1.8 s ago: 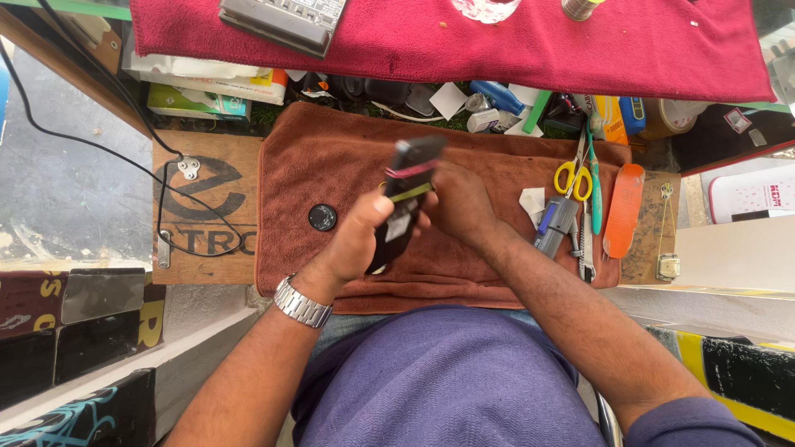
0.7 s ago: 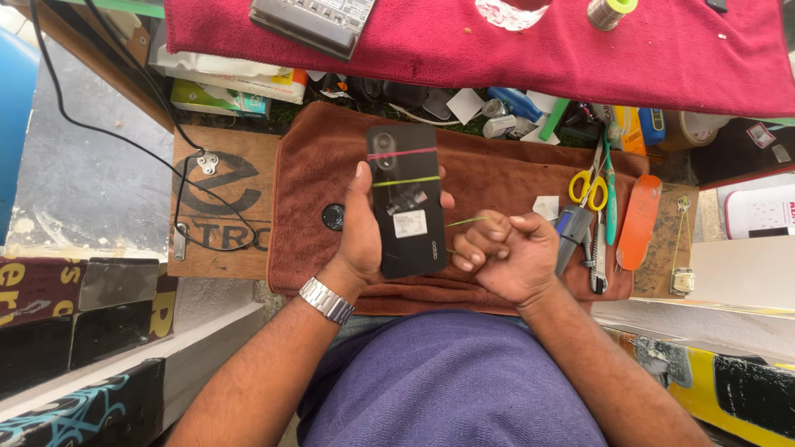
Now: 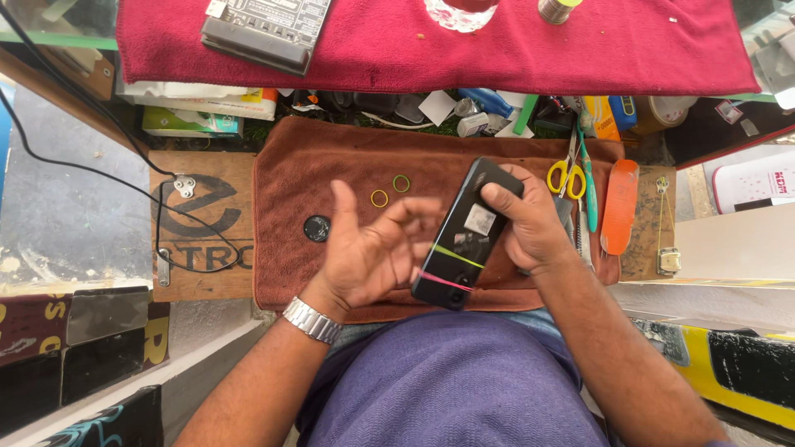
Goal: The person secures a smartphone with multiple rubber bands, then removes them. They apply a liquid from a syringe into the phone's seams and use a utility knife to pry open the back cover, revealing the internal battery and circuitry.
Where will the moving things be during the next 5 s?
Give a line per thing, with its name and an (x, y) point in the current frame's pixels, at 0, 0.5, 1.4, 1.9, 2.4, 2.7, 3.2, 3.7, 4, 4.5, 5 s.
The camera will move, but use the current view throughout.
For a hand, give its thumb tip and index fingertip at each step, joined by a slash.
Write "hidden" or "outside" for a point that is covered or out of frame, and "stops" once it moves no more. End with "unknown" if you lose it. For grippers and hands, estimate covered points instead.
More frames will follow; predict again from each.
black smartphone: (467, 235) (423, 230) (423, 232) (459, 256) (450, 256) (421, 249) (416, 255) (415, 265) (400, 234) (432, 219) (432, 269)
green rubber band: (488, 185) (525, 154) (473, 218) (522, 212) (457, 230) (429, 238) (422, 245) (420, 257) (398, 214) (388, 215) (379, 216)
green rubber band: (401, 183) (401, 183) (401, 183) (401, 183) (401, 183) (401, 183) (438, 159) (431, 217) (436, 177) (479, 163) (428, 174)
left hand: (332, 180)/(440, 209) (397, 209)/(446, 223) (382, 202)/(449, 215) (431, 248)/(484, 260) (443, 258)/(452, 270) (402, 231)/(444, 237) (399, 232)/(442, 231) (408, 218)/(448, 234) (361, 179)/(430, 187) (407, 240)/(444, 201) (435, 256)/(444, 285)
right hand: (488, 187)/(487, 179) (515, 154)/(510, 132) (632, 198)/(565, 237) (524, 228)/(499, 170) (469, 237)/(457, 231) (417, 187)/(410, 166) (442, 175)/(441, 167) (452, 205)/(452, 214) (540, 155)/(524, 185) (486, 162)/(487, 130) (451, 275)/(431, 262)

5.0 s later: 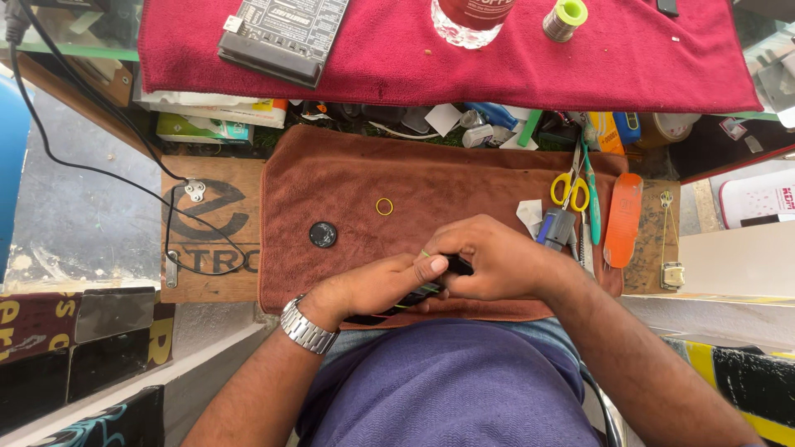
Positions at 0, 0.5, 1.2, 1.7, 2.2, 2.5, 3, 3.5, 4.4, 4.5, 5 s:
black smartphone: (435, 276) (378, 234) (396, 243) (391, 235) (400, 240) (404, 236) (402, 239) (404, 238) (423, 244) stops
green rubber band: (384, 222) (375, 223) (400, 237) (394, 226) hidden hidden hidden hidden hidden hidden hidden
green rubber band: (434, 182) (382, 191) (383, 213) (367, 209) hidden hidden hidden hidden hidden hidden hidden
yellow rubber band: (384, 206) (397, 197) (419, 181) (408, 200) (438, 220) (466, 210) (446, 221) (447, 221) (462, 219) (463, 219) (470, 218)
left hand: (438, 263)/(446, 292) (347, 181)/(404, 192) (403, 215)/(403, 183) (392, 202)/(392, 182) (414, 230)/(416, 211) (423, 232)/(422, 211) (427, 242)/(424, 226) (429, 241)/(423, 228) (443, 253)/(445, 224) stops
right hand: (454, 282)/(434, 268) (404, 210)/(395, 196) (433, 196)/(434, 189) (430, 226)/(428, 221) (455, 246)/(454, 257) (456, 233)/(457, 231) (434, 234)/(436, 223) (432, 233)/(439, 226) (462, 232)/(465, 219) (464, 232)/(465, 220) (474, 223)/(468, 212)

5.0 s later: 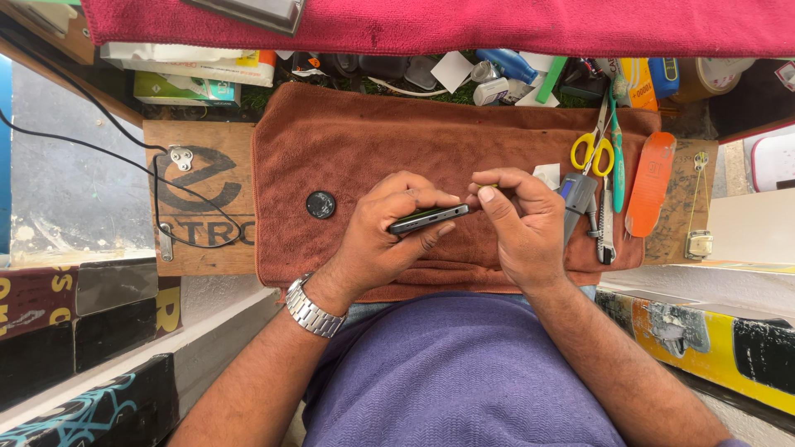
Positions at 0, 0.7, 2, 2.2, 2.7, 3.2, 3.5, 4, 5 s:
black smartphone: (429, 220) (430, 221) (414, 205) (409, 200) (365, 183) (338, 174) (353, 170) (421, 187) (447, 190)
green rubber band: hidden hidden hidden hidden (372, 181) (329, 170) (343, 165) (416, 185) (429, 180)
green rubber band: hidden hidden hidden hidden (357, 159) (310, 130) (325, 122) (402, 153) (413, 155)
yellow rubber band: (481, 187) (481, 197) (452, 196) (443, 203) (384, 170) (347, 173) (360, 164) (420, 183) (451, 182)
left hand: (451, 229)/(454, 201) (451, 232)/(453, 187) (438, 213)/(443, 191) (432, 207)/(434, 184) (352, 154)/(342, 138) (284, 133)/(285, 119) (300, 130)/(298, 102) (374, 157)/(384, 129) (421, 158)/(411, 123)
right hand: (484, 191)/(478, 178) (478, 204)/(477, 194) (454, 212)/(459, 206) (444, 230)/(447, 225) (429, 217)/(418, 205) (423, 229)/(412, 217) (437, 225)/(420, 193) (417, 240)/(435, 168) outside

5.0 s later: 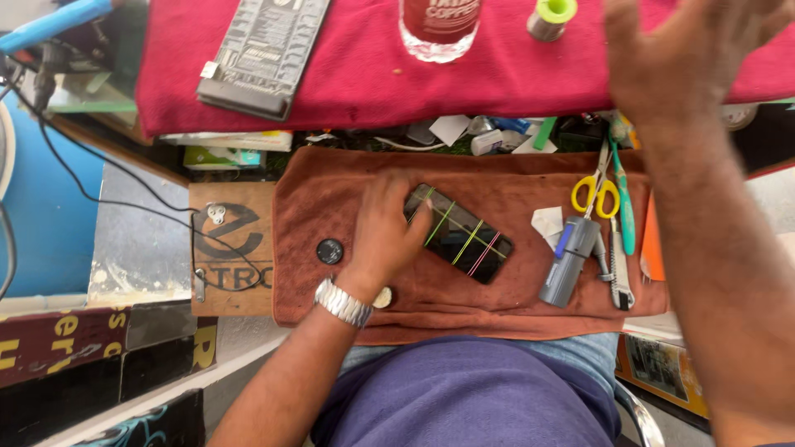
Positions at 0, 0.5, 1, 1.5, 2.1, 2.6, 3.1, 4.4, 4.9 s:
black smartphone: (457, 233) (452, 226) (452, 226) (452, 226) (452, 226) (452, 226) (452, 226) (450, 232) (440, 212)
green rubber band: (440, 223) (438, 216) (438, 216) (438, 216) (438, 216) (438, 216) (438, 216) hidden (455, 238)
green rubber band: (424, 201) (417, 200) (417, 200) (417, 200) (417, 200) (417, 200) (417, 200) hidden (458, 269)
yellow rubber band: (460, 226) (457, 218) (457, 218) (457, 218) (457, 218) (457, 218) (457, 218) hidden (430, 224)
left hand: (423, 204)/(414, 175) (421, 110)/(396, 83) (384, 100)/(378, 81) (327, 157)/(327, 129) (322, 177)/(323, 166) (309, 181)/(306, 171) (297, 149)/(291, 149) (466, 265)/(485, 224) (448, 183)/(424, 151)

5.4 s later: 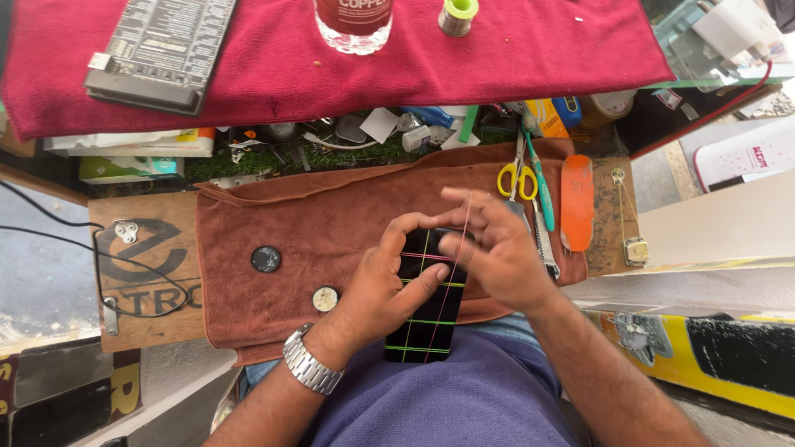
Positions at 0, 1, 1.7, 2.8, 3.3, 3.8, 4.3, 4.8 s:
black smartphone: (429, 296) (373, 324) (394, 333) (400, 293) (451, 291) (439, 295) (411, 246) (411, 289)
green rubber band: (430, 323) (348, 348) (376, 358) (390, 336) hidden hidden hidden hidden
green rubber band: (417, 349) (325, 376) (349, 378) (368, 355) hidden hidden hidden hidden
yellow rubber band: (415, 298) hidden (404, 296) (403, 259) hidden hidden hidden (423, 294)
pink rubber band: (455, 258) (425, 326) (474, 303) (462, 239) (486, 248) (444, 258) (413, 236) (406, 237)
left hand: (442, 272)/(429, 222) (386, 306)/(423, 287) (432, 322)/(434, 286) (440, 306)/(399, 251) (453, 311)/(434, 284) (450, 322)/(441, 260) (412, 259)/(393, 248) (400, 263)/(418, 240)
right hand: (453, 241)/(447, 196) (534, 277)/(500, 298) (586, 220)/(534, 277) (574, 246)/(493, 196) (473, 268)/(468, 224) (431, 292)/(436, 234) (403, 261)/(414, 206) (393, 266)/(406, 221)

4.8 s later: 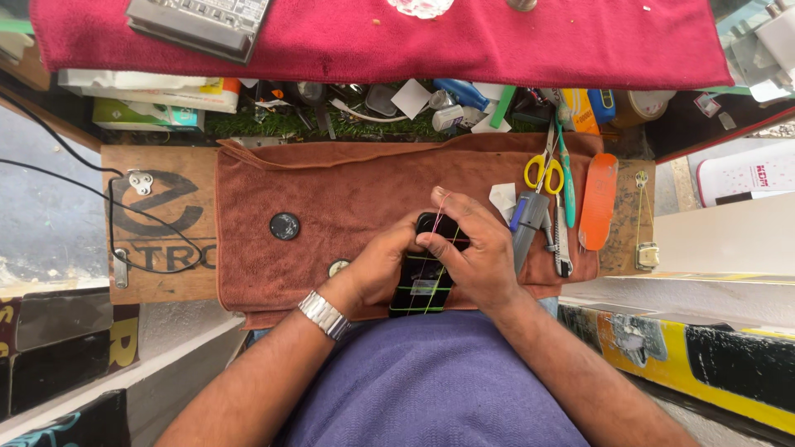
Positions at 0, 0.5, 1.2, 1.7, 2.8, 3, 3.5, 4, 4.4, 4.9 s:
black smartphone: (427, 269) (430, 243) (397, 248) (404, 254) (409, 254) (402, 244) (400, 215) (408, 227) (401, 244) (400, 257)
yellow rubber band: (440, 276) (445, 262) (455, 239) (456, 241) (419, 211) (407, 249) (408, 232) (410, 215) (412, 201) (422, 211)
pink rubber band: (439, 215) (445, 230) (436, 263) (453, 269) hidden hidden hidden hidden hidden hidden
left hand: (425, 241)/(444, 220) (445, 270)/(439, 192) (443, 269)/(461, 201) (446, 281)/(458, 200) (399, 234)/(430, 171) (404, 243)/(417, 160) (405, 258)/(411, 160) (411, 269)/(426, 173) (387, 246)/(426, 165) (374, 233)/(442, 177)
right hand: (422, 243)/(440, 198) (424, 255)/(443, 204) (451, 251)/(455, 214) (478, 237)/(464, 225) (421, 247)/(420, 221) (415, 236)/(413, 217) (417, 239)/(413, 231) (420, 243)/(417, 236) (416, 238)/(413, 229) (405, 254)/(402, 235)

